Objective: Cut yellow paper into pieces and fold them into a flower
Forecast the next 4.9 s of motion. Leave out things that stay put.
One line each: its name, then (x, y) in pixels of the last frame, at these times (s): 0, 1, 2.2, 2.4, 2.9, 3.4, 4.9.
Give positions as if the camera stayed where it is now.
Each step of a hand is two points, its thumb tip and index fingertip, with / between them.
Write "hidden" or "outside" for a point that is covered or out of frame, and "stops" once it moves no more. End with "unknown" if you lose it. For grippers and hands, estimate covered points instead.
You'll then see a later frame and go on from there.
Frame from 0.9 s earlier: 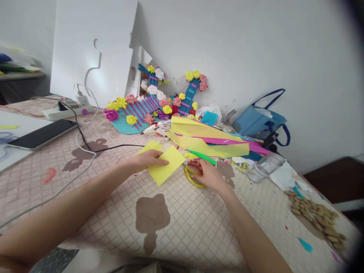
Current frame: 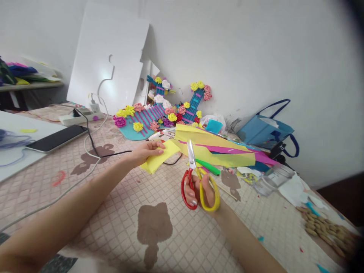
scissors with red and yellow handles: (196, 178) (191, 186) stops
small yellow paper rectangles: (161, 155) (160, 157) (160, 162) (160, 162) (159, 160) (160, 164) (162, 170)
left hand: (164, 153)/(164, 149) (163, 155)/(162, 149) (161, 162)/(162, 161) (161, 162)/(162, 161) (161, 161)/(160, 160) (162, 166)/(162, 165) (164, 173)/(165, 172)
right hand: (206, 175)/(188, 185) (200, 175)/(177, 197) (199, 175)/(179, 199) (199, 175)/(181, 199) (198, 177)/(186, 199) (197, 177)/(179, 201) (196, 176)/(182, 199)

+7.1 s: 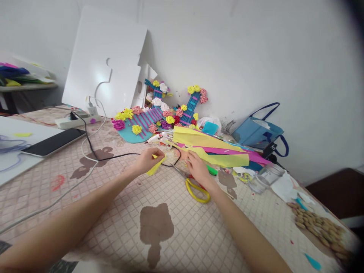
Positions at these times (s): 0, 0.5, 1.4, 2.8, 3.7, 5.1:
long yellow paper strip: (213, 159) (193, 162) (185, 184) (173, 171) (177, 203) (176, 208)
left hand: (165, 157)/(163, 158) (172, 164)/(174, 158) (164, 184)/(169, 183) (168, 152)/(169, 152) (183, 182)/(182, 168) (181, 173)/(174, 177)
right hand: (187, 161)/(185, 154) (192, 171)/(187, 175) (215, 159)/(211, 156) (172, 204)/(164, 195) (186, 175)/(184, 172) (189, 173)/(189, 181)

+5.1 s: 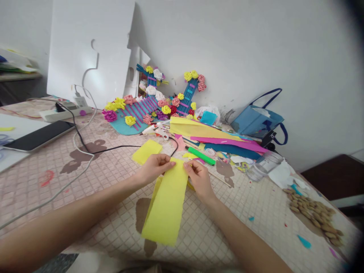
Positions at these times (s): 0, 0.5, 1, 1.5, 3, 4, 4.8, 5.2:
long yellow paper strip: (168, 202) (169, 200) (176, 189) (182, 179) (192, 164) (192, 168) (193, 160) (192, 158)
left hand: (177, 164)/(170, 169) (179, 168)/(177, 169) (182, 183)/(186, 175) (181, 185)/(186, 184) (176, 171)/(175, 166) (172, 186)/(176, 184) (171, 173)/(171, 170) (170, 174)/(169, 167)
right hand: (185, 164)/(186, 172) (187, 162)/(187, 170) (199, 154)/(198, 161) (208, 150)/(209, 156) (217, 149)/(217, 155) (216, 149)/(216, 155) (218, 148)/(219, 153) (219, 148)/(219, 153)

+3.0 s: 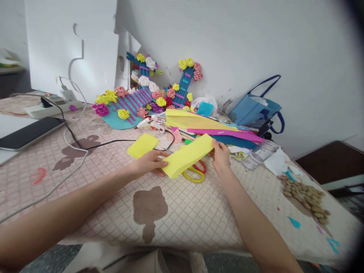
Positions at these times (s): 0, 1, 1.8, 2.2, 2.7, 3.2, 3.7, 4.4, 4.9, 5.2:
long yellow paper strip: (188, 156) (188, 160) (188, 151) (188, 149) (186, 144) (176, 145) (159, 171) (161, 179) stops
left hand: (172, 163)/(171, 159) (168, 178)/(172, 176) (166, 166)/(167, 162) (166, 166)/(165, 159) (164, 153)/(162, 152) (146, 132)/(145, 130) (156, 140)/(159, 135) (168, 150)/(167, 152) (169, 155)/(168, 156) (171, 155)/(170, 157)
right hand: (213, 140)/(213, 145) (212, 140)/(212, 146) (214, 139)/(215, 144) (215, 139)/(216, 144) (215, 139)/(216, 143) (203, 154)/(201, 150) (191, 152)/(181, 150) (175, 156)/(178, 160) (175, 156)/(174, 159) (174, 157)/(173, 159)

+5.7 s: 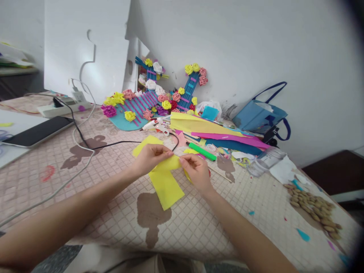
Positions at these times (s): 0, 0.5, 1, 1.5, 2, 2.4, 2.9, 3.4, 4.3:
scissors with red and yellow handles: (189, 176) (189, 176) (189, 176) (193, 171) (197, 152) (199, 156) (195, 158) stops
long yellow paper strip: (166, 183) (166, 182) (161, 173) (144, 196) (144, 199) (144, 200) (144, 202) stops
left hand: (174, 153)/(173, 157) (177, 162)/(173, 163) (163, 141)/(165, 143) (171, 162)/(169, 166) (172, 167)/(169, 171) (174, 169)/(169, 172) (175, 172)/(170, 175) (178, 166)/(173, 165) (175, 159)/(174, 154)
right hand: (181, 160)/(179, 161) (185, 157)/(183, 158) (172, 201)/(155, 194) (190, 174)/(195, 166) (199, 156)/(193, 158) (185, 161)/(191, 159) (182, 163)/(189, 158) stops

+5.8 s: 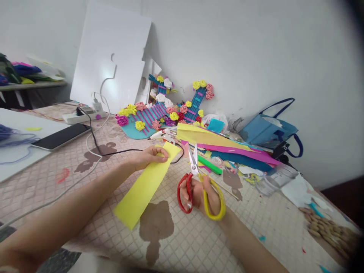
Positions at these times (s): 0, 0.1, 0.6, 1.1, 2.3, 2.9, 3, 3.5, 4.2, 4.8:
scissors with red and yellow handles: (197, 184) (197, 186) (194, 192) (194, 194) (195, 199) stops
long yellow paper strip: (146, 185) (144, 185) (144, 185) (143, 190) (135, 196) (134, 195) (134, 195) (135, 197) (136, 196) (138, 199)
left hand: (168, 160)/(166, 158) (167, 160)/(165, 157) (166, 161)/(165, 158) (166, 168)/(166, 166) (159, 177)/(162, 175) (159, 176)/(161, 174) (158, 175)/(161, 174) (160, 182)/(163, 181) (160, 181)/(162, 180) (162, 187)/(165, 186)
right hand: (207, 175)/(185, 188) (206, 176)/(184, 194) (203, 179)/(181, 203) (202, 178)/(185, 206) (202, 180)/(181, 209) (203, 181)/(189, 210) (203, 181)/(190, 210) (201, 181)/(183, 210) (200, 182)/(185, 209) (201, 182)/(187, 208)

